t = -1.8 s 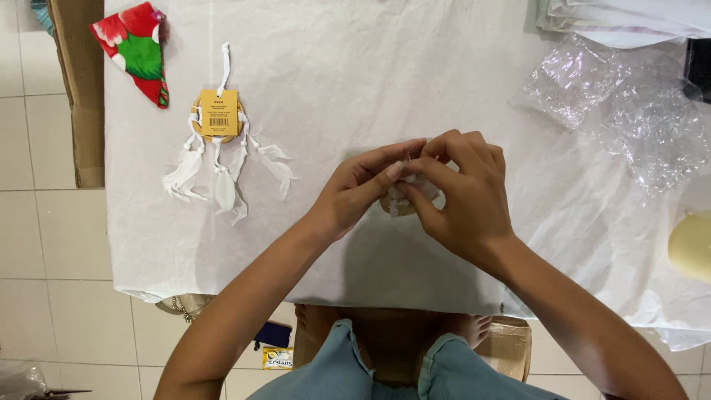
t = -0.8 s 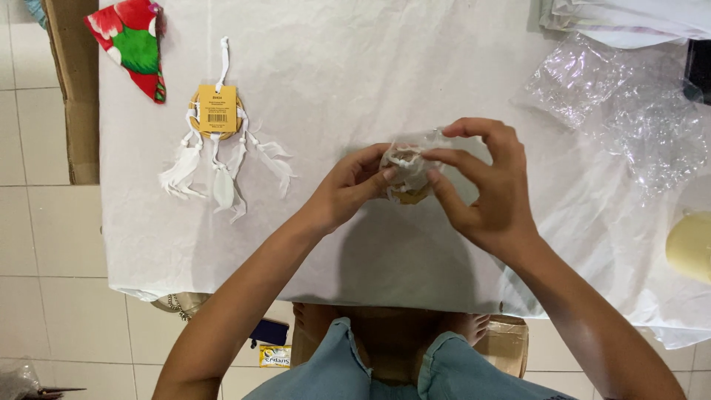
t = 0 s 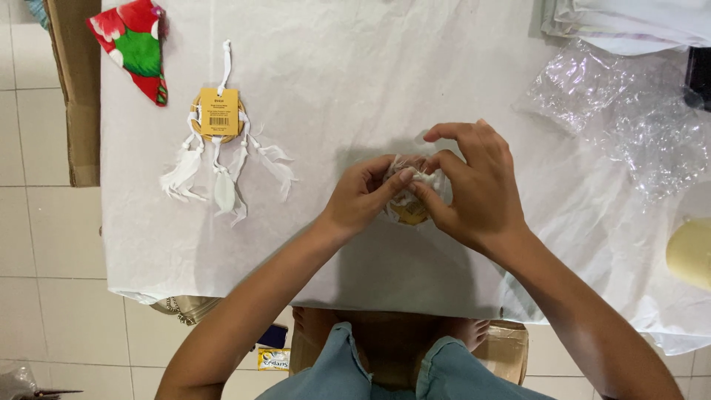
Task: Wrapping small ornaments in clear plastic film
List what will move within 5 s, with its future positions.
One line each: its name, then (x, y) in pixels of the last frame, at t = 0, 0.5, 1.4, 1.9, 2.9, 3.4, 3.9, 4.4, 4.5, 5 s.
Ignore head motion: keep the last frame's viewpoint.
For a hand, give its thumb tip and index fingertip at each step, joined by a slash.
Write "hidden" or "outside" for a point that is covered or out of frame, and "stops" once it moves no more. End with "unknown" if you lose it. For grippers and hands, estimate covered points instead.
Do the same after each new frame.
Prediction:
white dreamcatcher ornament in a clear plastic bag: (410, 196) (408, 189) (409, 193) (411, 200) (407, 185) stops
left hand: (416, 167)/(428, 170) (415, 167)/(418, 161) (404, 161)/(411, 161) (413, 168)/(420, 180) (422, 170)/(419, 151) (415, 155)/(416, 143) (412, 149)/(414, 143) (412, 155)/(409, 150) (409, 160)/(404, 151) (398, 155)/(392, 148)
right hand: (414, 183)/(432, 179) (419, 181)/(435, 180) (447, 151)/(437, 133) (421, 158)/(428, 158) (423, 171)/(418, 146) (417, 165)/(420, 130) (419, 158)/(438, 124) (420, 152)/(431, 143) stops

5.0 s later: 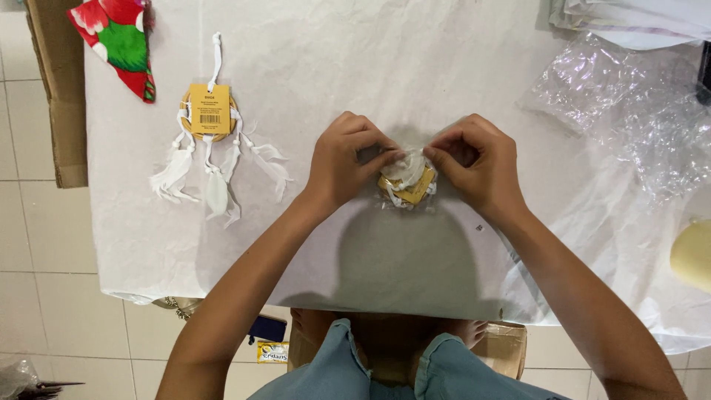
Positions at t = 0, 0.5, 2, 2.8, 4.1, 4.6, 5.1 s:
left hand: (398, 154)/(392, 147) (399, 149)/(389, 147) (394, 155)/(395, 141) (390, 147)/(387, 138) (391, 131)/(395, 131) (388, 127)/(398, 129) (401, 142)/(401, 131)
right hand: (425, 151)/(432, 146) (423, 149)/(430, 150) (425, 153)/(433, 141) (429, 141)/(435, 137) (394, 159)/(412, 154) (401, 153)/(407, 150) (412, 142)/(410, 141)

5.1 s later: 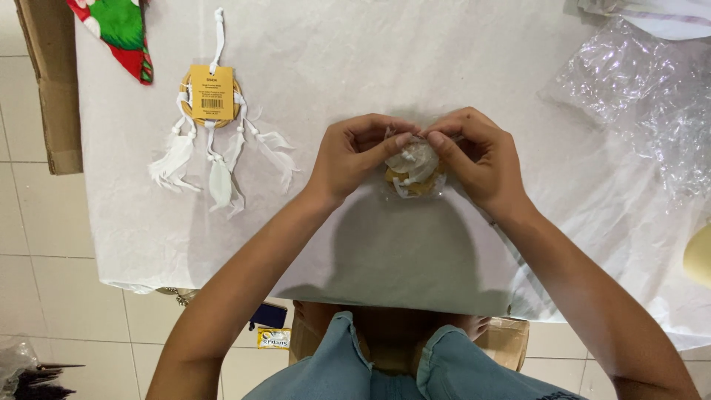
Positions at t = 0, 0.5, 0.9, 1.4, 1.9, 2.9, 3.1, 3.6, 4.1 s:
white dreamcatcher ornament in a clear plastic bag: (413, 169) (413, 167) (412, 168) (416, 171) (416, 172) (416, 164) (432, 123) (417, 141) hidden
left hand: (413, 135)/(413, 123) (410, 133)/(410, 121) (410, 140)/(411, 127) (391, 144)/(402, 140) (388, 147)/(399, 153) (404, 139)/(399, 116) (405, 164)/(413, 180) (383, 147)/(407, 103) (413, 142)/(423, 93)
right hand: (425, 135)/(422, 134) (432, 138)/(439, 127) (434, 140)/(440, 129) (446, 148)/(441, 152) (451, 150)/(443, 156) (439, 153)/(455, 114) (464, 148)/(460, 164) (486, 136)/(481, 96) (419, 145)/(421, 96)

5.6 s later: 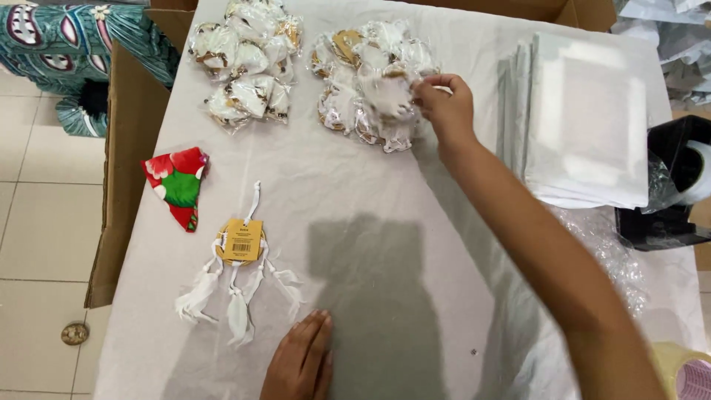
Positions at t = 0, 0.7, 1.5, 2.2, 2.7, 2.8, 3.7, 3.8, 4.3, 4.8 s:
white feather dreamcatcher ornament with yellow tag: (241, 248) (241, 248) (241, 248) (241, 248) (241, 248) (241, 248) (239, 246) (242, 254) (135, 258) (115, 263)
left hand: (327, 353)/(329, 321) (325, 353)/(334, 324) (328, 358)/(330, 327) (333, 360)/(335, 329) (330, 357)/(331, 325) (344, 357)/(348, 328) (263, 247)/(221, 217) (262, 250)/(239, 233) (102, 231)/(111, 234) (65, 248)/(88, 236)
right hand: (416, 86)/(427, 84) (340, 250)/(341, 215) (431, 364)/(426, 299) (433, 181)/(456, 148) outside unknown

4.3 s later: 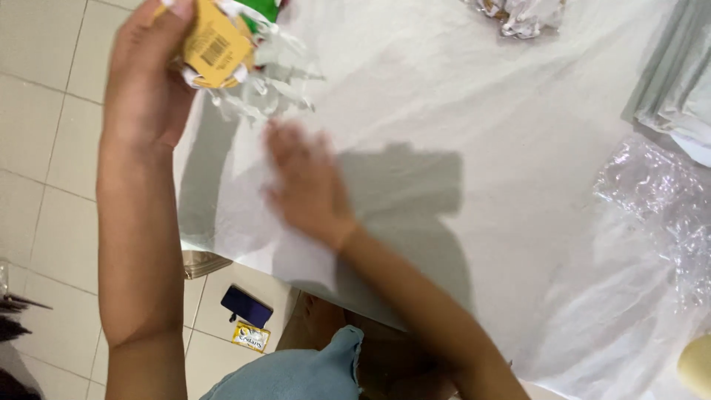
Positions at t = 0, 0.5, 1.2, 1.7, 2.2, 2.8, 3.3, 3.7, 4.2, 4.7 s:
white feather dreamcatcher ornament with yellow tag: (218, 50) (201, 36) (422, 89) (456, 169) (464, 165) (482, 134) (456, 142) (456, 149) (452, 155) (447, 160)
left hand: (187, 3)/(195, 16) outside (419, 74)/(421, 71) (472, 157)/(499, 95) (474, 159)/(489, 99) (434, 102)/(478, 179) (455, 96)/(467, 121) (487, 89)/(468, 119) (463, 160)/(474, 138) (455, 171)/(468, 149)
right hand: (268, 187)/(270, 135) (329, 168)/(318, 153) (444, 240)/(407, 244) (491, 125)/(460, 135) (504, 118)/(489, 130) (534, 117)/(520, 108) (504, 133)/(492, 129) (492, 126)/(492, 120) (530, 111)/(536, 101) (477, 135)/(476, 98)

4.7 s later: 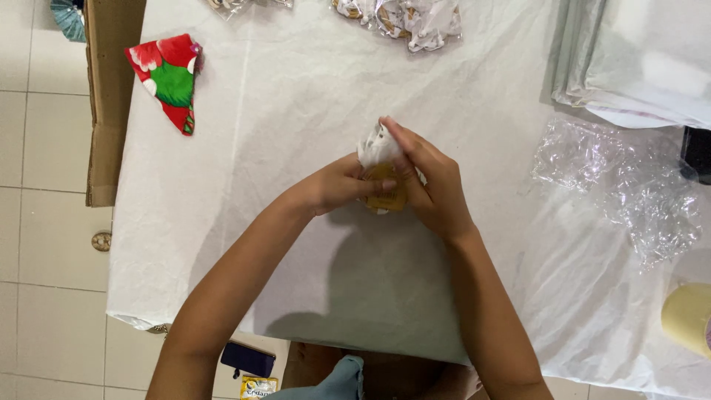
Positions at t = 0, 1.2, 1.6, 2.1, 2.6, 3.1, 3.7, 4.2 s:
left hand: (396, 188)/(405, 164) (391, 186)/(406, 173) (380, 187)/(400, 170) (375, 185)/(391, 170) (376, 189)/(370, 154) (382, 187)/(399, 170) (387, 188)/(402, 171) (385, 181)/(396, 162)
right hand: (394, 157)/(383, 125) (411, 150)/(399, 125) (375, 185)/(352, 165) (384, 168)/(370, 147) (383, 168)/(373, 150) (390, 163)/(376, 151) (404, 157)/(390, 152) (407, 152)/(391, 148)

